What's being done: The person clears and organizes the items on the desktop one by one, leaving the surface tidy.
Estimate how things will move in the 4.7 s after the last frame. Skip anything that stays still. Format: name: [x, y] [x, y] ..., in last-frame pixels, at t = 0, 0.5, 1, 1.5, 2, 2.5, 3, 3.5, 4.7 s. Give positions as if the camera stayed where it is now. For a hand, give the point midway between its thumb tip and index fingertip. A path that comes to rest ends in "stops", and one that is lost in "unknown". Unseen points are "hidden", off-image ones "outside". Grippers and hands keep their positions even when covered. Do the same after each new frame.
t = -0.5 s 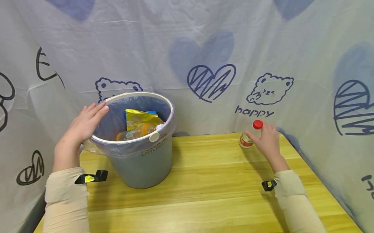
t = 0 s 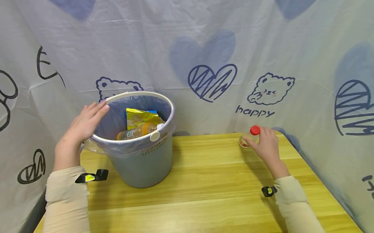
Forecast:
clear water bottle with red cap and label: [248, 138] [245, 139] [238, 141] [234, 141] [231, 141] [230, 139] [223, 137] [218, 135] [212, 117]
right hand: [247, 132] [242, 134] [237, 135] [233, 136] [230, 135] [229, 134] [224, 132] [221, 130] [217, 111]

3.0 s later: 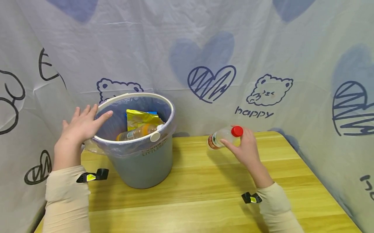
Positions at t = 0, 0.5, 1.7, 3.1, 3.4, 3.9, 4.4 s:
clear water bottle with red cap and label: [223, 137] [217, 135] [211, 118] [184, 105] [173, 108] [166, 110] hidden
right hand: [223, 133] [220, 130] [216, 111] [188, 111] [180, 113] [176, 111] unknown

